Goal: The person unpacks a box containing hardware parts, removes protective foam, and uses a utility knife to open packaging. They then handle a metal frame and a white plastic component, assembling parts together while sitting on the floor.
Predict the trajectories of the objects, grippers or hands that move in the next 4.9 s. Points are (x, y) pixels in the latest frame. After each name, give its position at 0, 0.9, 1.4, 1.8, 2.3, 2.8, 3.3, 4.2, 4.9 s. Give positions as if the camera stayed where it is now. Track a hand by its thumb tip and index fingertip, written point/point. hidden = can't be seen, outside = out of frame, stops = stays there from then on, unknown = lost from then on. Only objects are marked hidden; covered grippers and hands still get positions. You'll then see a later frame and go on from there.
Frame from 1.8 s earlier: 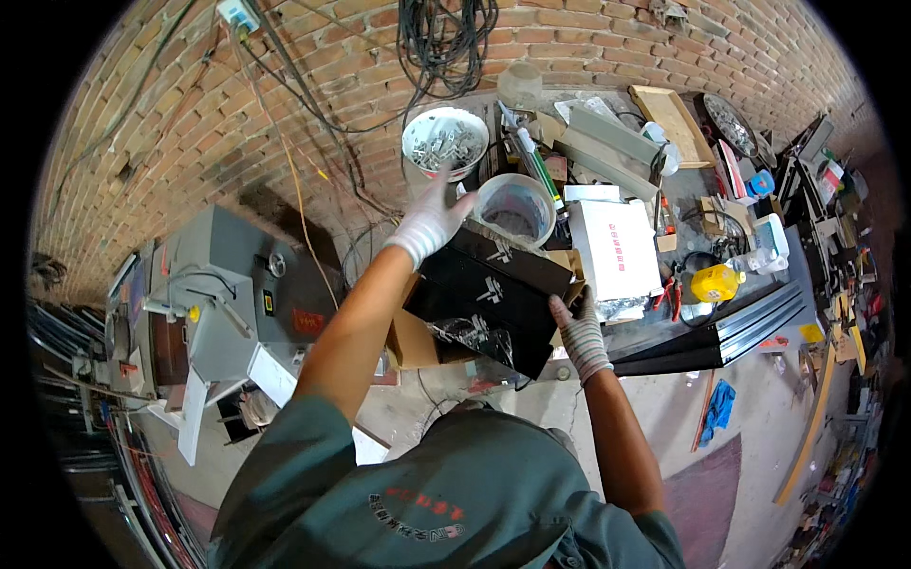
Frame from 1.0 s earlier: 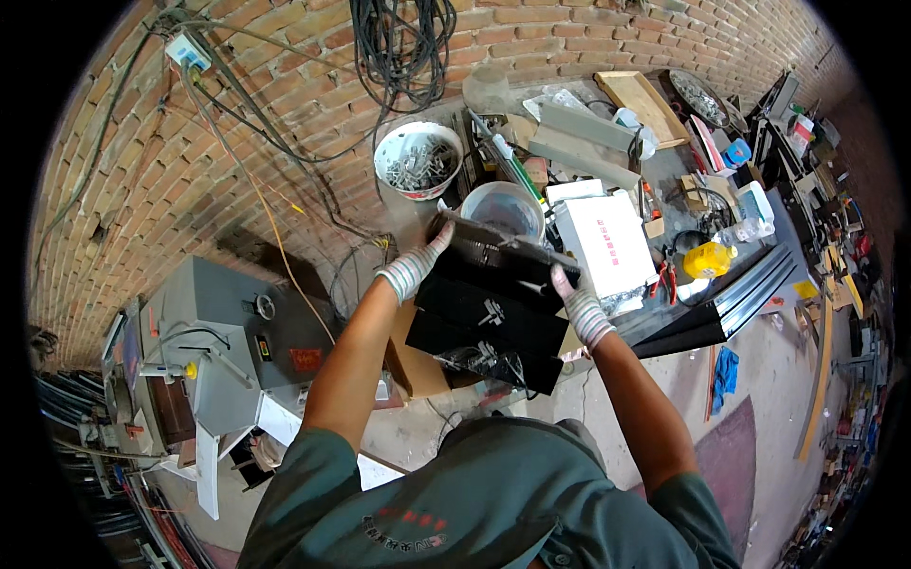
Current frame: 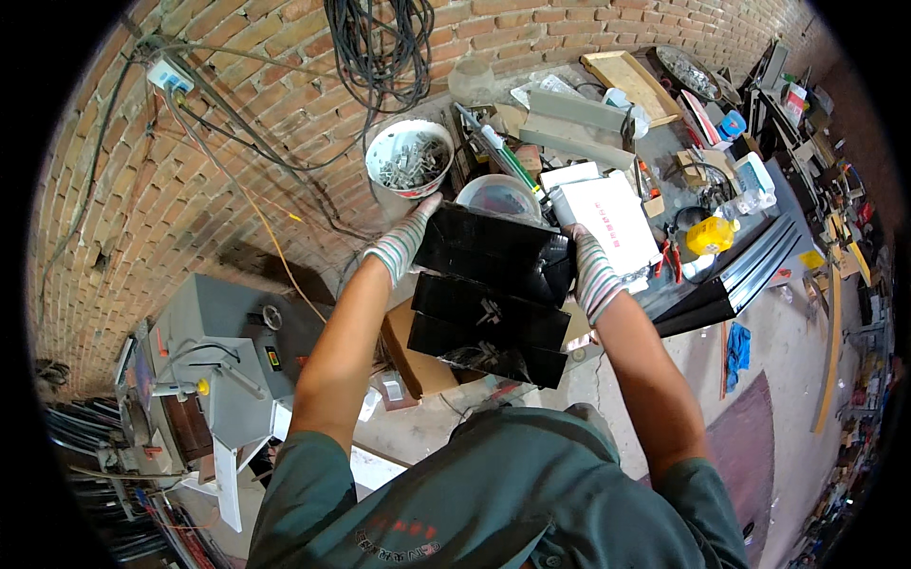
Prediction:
black cardboard hardware box: (497, 252) (470, 356) (529, 401) (663, 500) outside outside outside outside hidden
left hand: (439, 190)/(433, 215) (392, 297)/(385, 311) (415, 390)/(421, 344) (552, 471)/(628, 428) (724, 563)/(729, 559) outside outside outside unknown
right hand: (556, 224)/(559, 243) (549, 331)/(541, 335) (622, 446)/(642, 383) outside/(693, 568) outside outside outside outside unknown

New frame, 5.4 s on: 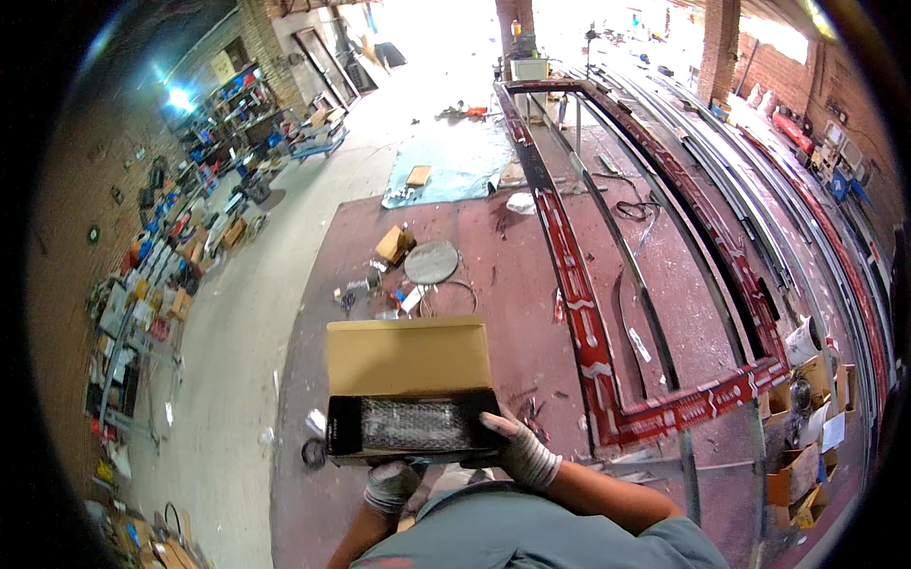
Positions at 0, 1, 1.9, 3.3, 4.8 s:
black cardboard hardware box: (411, 401) (477, 109) (487, 84) (462, 147) (467, 142)
left hand: (398, 462)/(407, 426) (427, 174)/(429, 177) (459, 125)/(462, 129) (464, 190)/(468, 193) (468, 182)/(472, 184)
right hand: (487, 414)/(471, 400) (497, 180)/(512, 173) (479, 131)/(508, 127) (505, 214)/(515, 212) (515, 200)/(518, 201)

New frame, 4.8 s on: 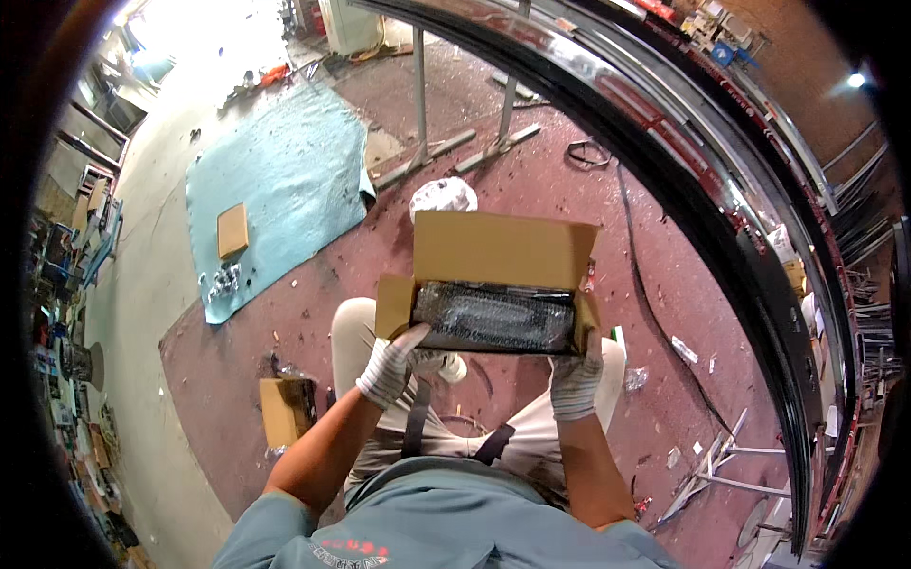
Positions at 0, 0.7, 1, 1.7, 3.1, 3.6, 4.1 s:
black cardboard hardware box: (494, 296) (434, 257) (435, 290) (429, 299) (425, 326) stops
left hand: (425, 326)/(429, 312) (395, 275)/(400, 281) (401, 325)/(400, 322) (411, 275)/(407, 278) (428, 261)/(423, 259) (431, 265)/(426, 261) (434, 265)/(430, 261)
right hand: (591, 330)/(581, 313) (498, 301)/(503, 295) (486, 323)/(495, 321) (476, 325)/(481, 325) (469, 350)/(478, 339) (466, 354)/(473, 339) (478, 356)/(476, 343)

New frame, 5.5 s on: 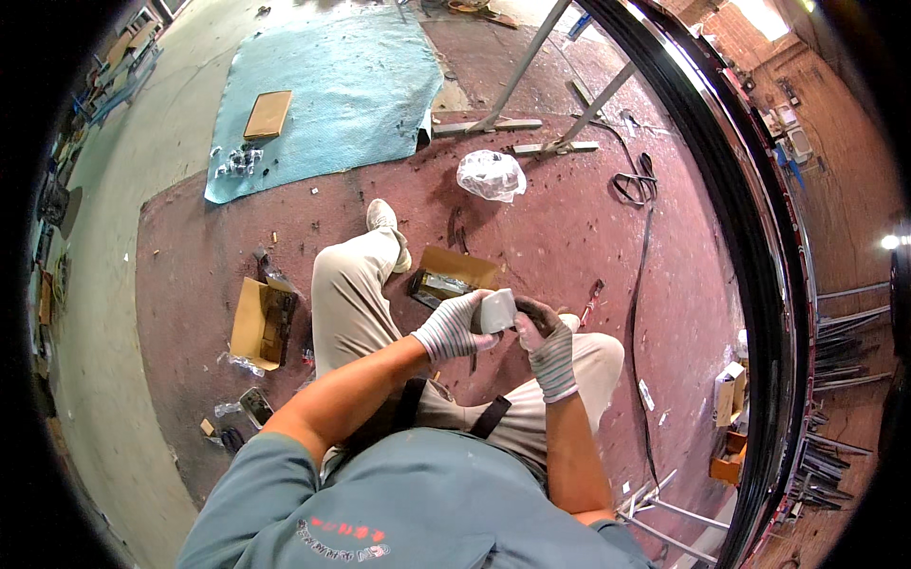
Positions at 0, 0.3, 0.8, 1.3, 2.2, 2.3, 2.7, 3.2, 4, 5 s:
long slim white box: (495, 312) (484, 347) (486, 368) (485, 374) (490, 374) (490, 376) (497, 376) (489, 400) (491, 406) (498, 384)
left hand: (496, 336)/(498, 299) (485, 370)/(502, 336) (479, 385)/(501, 357) (489, 386)/(500, 368) (500, 371)/(501, 366) (490, 389)/(495, 367) (496, 389)/(503, 368) (475, 416)/(507, 389) (479, 423)/(501, 400) (495, 392)/(498, 390)
right hand: (518, 318)/(519, 303) (512, 352)/(507, 330) (500, 379)/(494, 347) (495, 374)/(495, 356) (506, 375)/(504, 351) (508, 380)/(502, 356) (515, 379)/(507, 355) (507, 402)/(503, 382) (502, 400)/(501, 386) (504, 388)/(503, 368)

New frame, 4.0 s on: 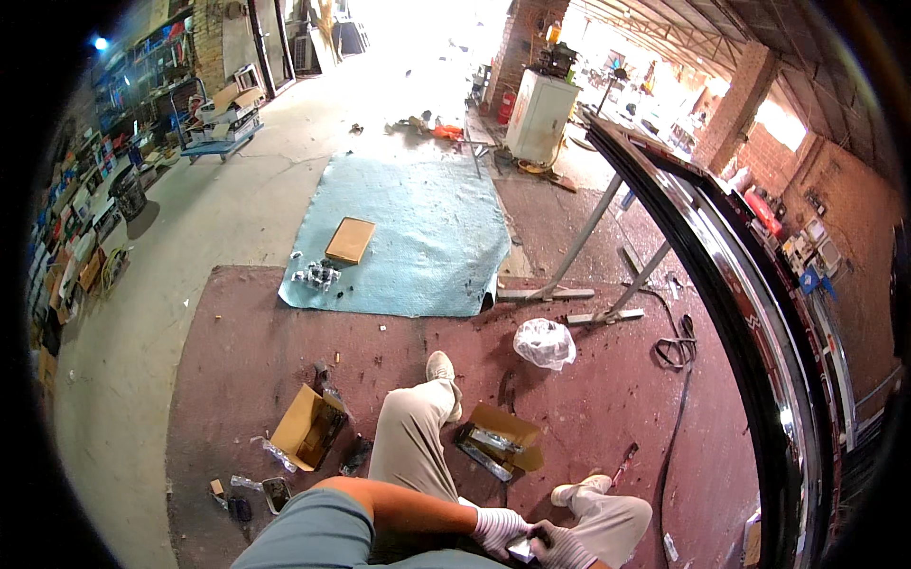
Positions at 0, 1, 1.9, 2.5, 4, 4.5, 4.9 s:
long slim white box: (521, 546) (530, 529) (530, 522) (529, 522) (503, 469) (495, 460) (493, 461)
left hand: (507, 559)/(531, 543) (527, 535)/(529, 534) (523, 528)/(527, 512) (539, 521)/(536, 525) (525, 451)/(518, 441) (488, 410)/(491, 426) (481, 407)/(487, 430)
right hand: (533, 541)/(534, 530) (536, 533)/(538, 516) (543, 526)/(546, 509) (548, 522)/(546, 510) (517, 512)/(526, 493) (498, 522)/(516, 487) (513, 512)/(516, 493)

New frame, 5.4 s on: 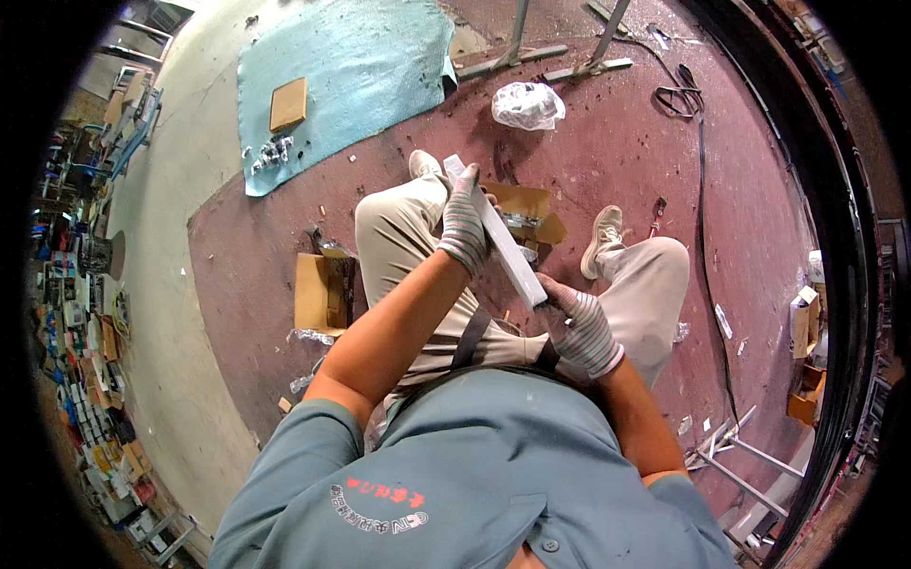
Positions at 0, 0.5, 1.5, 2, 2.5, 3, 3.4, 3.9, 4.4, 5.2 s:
long slim white box: (498, 235) (532, 283) (604, 280) (613, 294) (608, 351) (611, 336) (617, 320) (613, 291) (611, 293) (591, 310)
left hand: (469, 163)/(480, 187) (566, 207)/(550, 206) (622, 212)/(622, 193) (612, 285)/(632, 261) (598, 314)/(622, 302) (613, 339)/(636, 291) (615, 322)/(625, 296) (592, 273)/(607, 253) (611, 278)/(617, 266) (597, 293)/(608, 278)
right hand: (539, 307)/(536, 275) (531, 360)/(520, 328) (573, 350)/(570, 333) (596, 325)/(614, 288) (575, 337)/(590, 296) (576, 340)/(577, 302) (563, 339)/(575, 291) (564, 342)/(569, 294) (560, 347)/(574, 296) (570, 330)/(589, 289)

